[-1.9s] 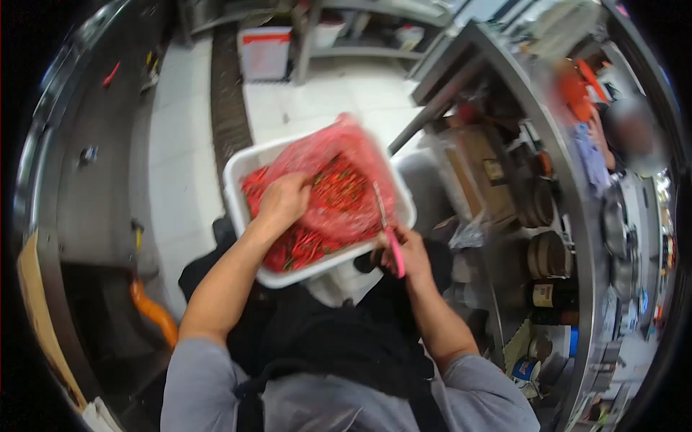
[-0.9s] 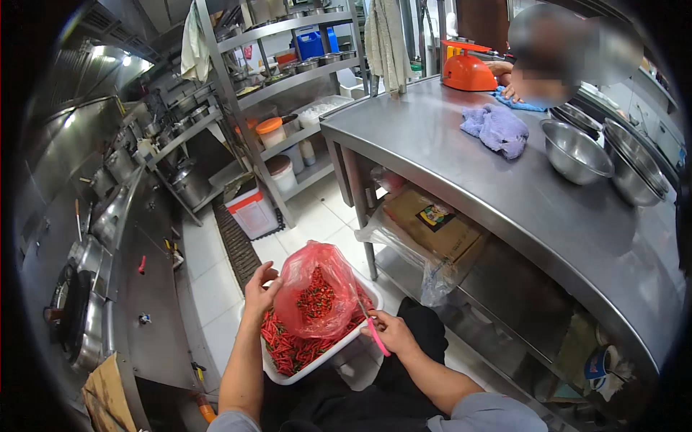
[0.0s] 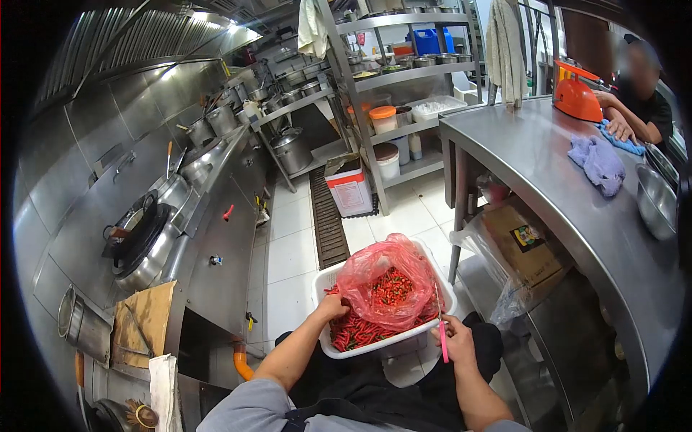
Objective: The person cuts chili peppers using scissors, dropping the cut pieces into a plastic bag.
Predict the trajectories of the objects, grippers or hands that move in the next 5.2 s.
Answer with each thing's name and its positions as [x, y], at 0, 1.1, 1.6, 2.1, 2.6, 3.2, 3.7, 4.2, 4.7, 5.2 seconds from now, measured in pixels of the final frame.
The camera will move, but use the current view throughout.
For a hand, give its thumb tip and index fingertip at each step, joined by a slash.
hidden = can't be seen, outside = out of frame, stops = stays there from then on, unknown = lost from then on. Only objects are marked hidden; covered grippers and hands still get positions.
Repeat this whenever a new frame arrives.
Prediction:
pink-handled scissors: [442, 325] [444, 327] [443, 330] [404, 347] [393, 325] [400, 328] [396, 326] [399, 323] [427, 313] [419, 318]
red chili pepper: hidden hidden hidden [365, 309] [377, 309] [373, 305] [377, 309] [384, 306] hidden hidden
left hand: [348, 308]/[344, 295] [349, 317]/[346, 308] [356, 324]/[354, 322] [359, 311]/[362, 307] [374, 314]/[374, 310] [366, 310]/[364, 309] [374, 312]/[372, 311] [382, 308]/[381, 306] [369, 291]/[368, 289] [361, 333]/[360, 329]
right hand: [433, 333]/[441, 318] [435, 333]/[444, 320] [432, 333]/[443, 320] [396, 356]/[401, 340] [382, 330]/[388, 321] [390, 331]/[395, 327] [386, 330]/[392, 325] [390, 326]/[395, 321] [418, 314]/[423, 312] [410, 323]/[419, 314]

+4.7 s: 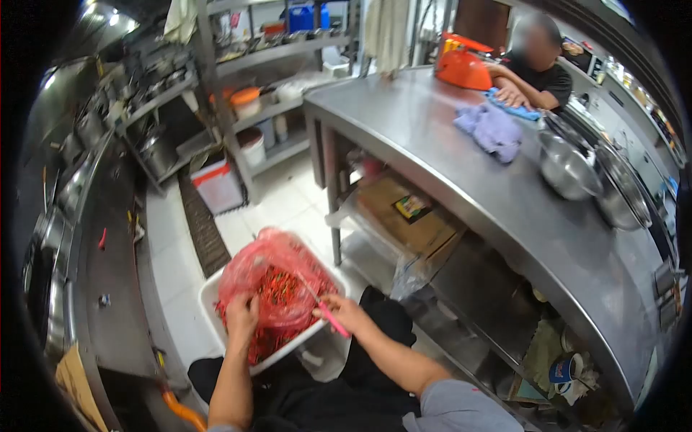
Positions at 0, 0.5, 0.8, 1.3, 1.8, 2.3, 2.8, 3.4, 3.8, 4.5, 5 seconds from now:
pink-handled scissors: [322, 308] [316, 314] [315, 314] [315, 314] [316, 315] [316, 314] [315, 314] [318, 316] [321, 318] [296, 330] [290, 328]
red chili pepper: hidden hidden hidden [248, 311] [251, 316] [255, 316] [253, 318] [253, 318] [258, 301] [268, 318] [269, 312]
left hand: [255, 298]/[253, 296] [263, 343]/[261, 339] [257, 340]/[254, 336] [250, 310]/[248, 306] [256, 318]/[253, 313] [259, 317]/[258, 316] [258, 319]/[258, 316] [259, 321]/[256, 318] [257, 306]/[256, 304] [265, 319]/[263, 317] [269, 317]/[266, 315]

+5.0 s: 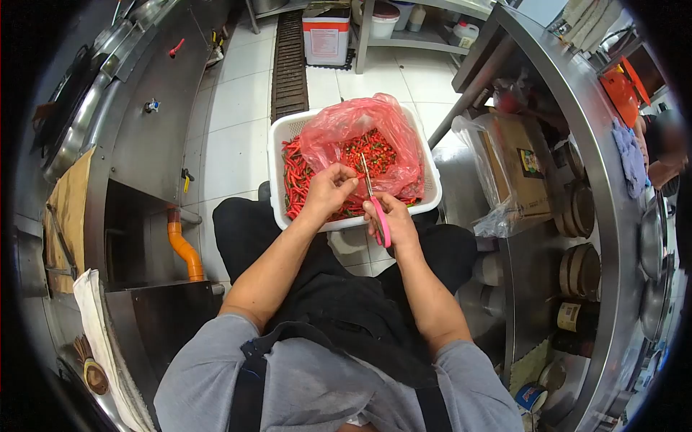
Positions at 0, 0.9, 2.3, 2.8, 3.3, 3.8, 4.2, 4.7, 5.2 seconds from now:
pink-handled scissors: [374, 203] [375, 195] [429, 207] [423, 207] [383, 225] [379, 207] [380, 206] [386, 213] [386, 209]
left hand: [356, 181]/[353, 178] [357, 171]/[354, 167] [365, 281]/[361, 272] [325, 200]/[325, 193] [344, 184]/[343, 178] [350, 179]/[347, 172] [360, 182]/[359, 176] stops
right hand: [365, 202]/[367, 198] [363, 195]/[367, 194] [419, 206]/[426, 197] [411, 206]/[418, 197] [371, 231]/[374, 216] [367, 207]/[372, 201] [370, 208]/[372, 201] [376, 216]/[378, 209] [376, 211]/[378, 208]

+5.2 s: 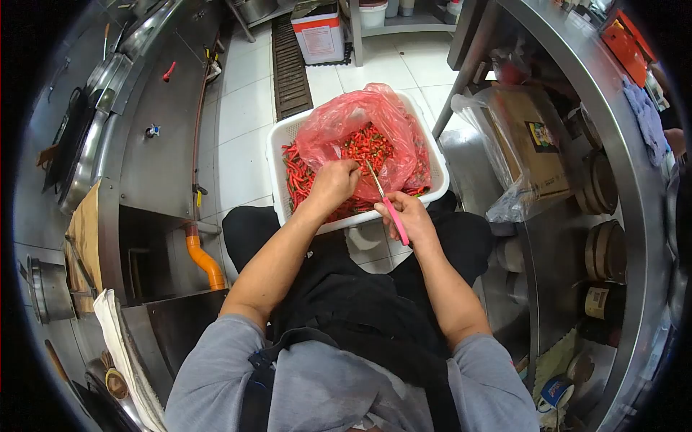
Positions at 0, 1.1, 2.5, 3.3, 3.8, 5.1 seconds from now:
pink-handled scissors: [387, 203] [385, 217] [385, 209] [395, 207] [408, 203] [405, 205]
red chili pepper: hidden [331, 170] [359, 173] hidden hidden hidden
left hand: [356, 174]/[355, 167] [326, 173]/[327, 167] [356, 176]/[354, 173] [349, 160]/[352, 149] [294, 151]/[292, 147] [306, 152]/[307, 146]
right hand: [375, 206]/[380, 202] [375, 225]/[377, 209] [375, 215]/[377, 207] [386, 207]/[387, 202] [401, 201]/[402, 195] [396, 206]/[397, 198]

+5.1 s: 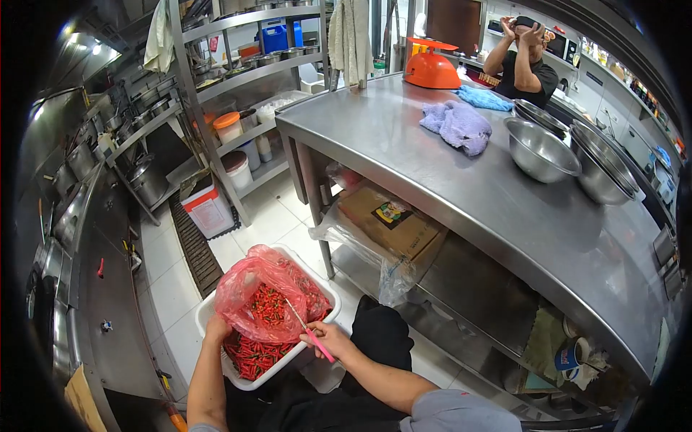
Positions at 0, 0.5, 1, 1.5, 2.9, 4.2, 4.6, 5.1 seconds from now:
pink-handled scissors: [309, 333] [308, 335] [309, 336] [307, 335] [301, 326] [296, 326] [292, 333] [292, 332]
greenish chili pepper: hidden hidden hidden hidden [264, 341] [268, 307] [266, 324] [270, 320]
left hand: [229, 322]/[228, 317] [227, 327]/[225, 321] [226, 326]/[226, 321] [246, 346]/[243, 343] [264, 343]/[263, 340] [264, 309]/[262, 306] [265, 330]/[264, 327] [270, 325]/[267, 322]
right hand: [301, 337]/[303, 330] [298, 339]/[301, 331] [298, 340]/[302, 332] [299, 338]/[302, 331] [294, 330]/[299, 318] [291, 337]/[290, 324] [282, 339]/[288, 334] [284, 341]/[285, 331]

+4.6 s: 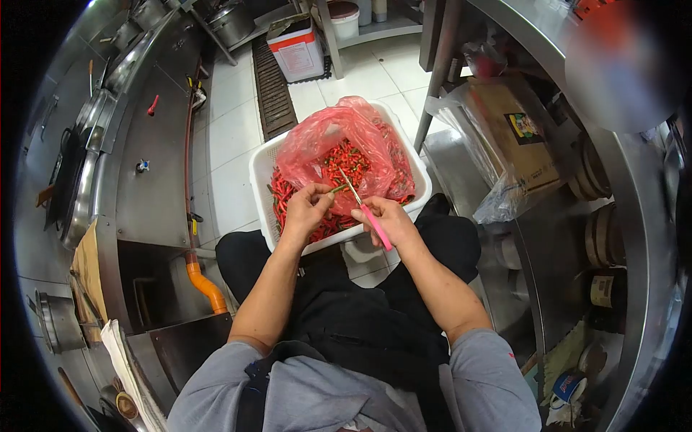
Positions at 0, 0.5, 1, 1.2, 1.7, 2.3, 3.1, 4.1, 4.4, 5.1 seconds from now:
left hand: [333, 196]/[332, 192] [343, 192]/[340, 188] [327, 184]/[325, 181] [335, 186]/[331, 183] [342, 193]/[340, 187] [333, 182]/[330, 182] [333, 182]/[331, 177] [292, 193]/[289, 188] [289, 193]/[288, 186] [286, 201]/[285, 193]
right hand: [352, 215]/[359, 210] [353, 218]/[356, 204] [354, 218]/[358, 213] [352, 219]/[357, 209] [353, 220]/[358, 209] [356, 218]/[361, 213] [356, 220]/[361, 219] [365, 215]/[372, 206] stops

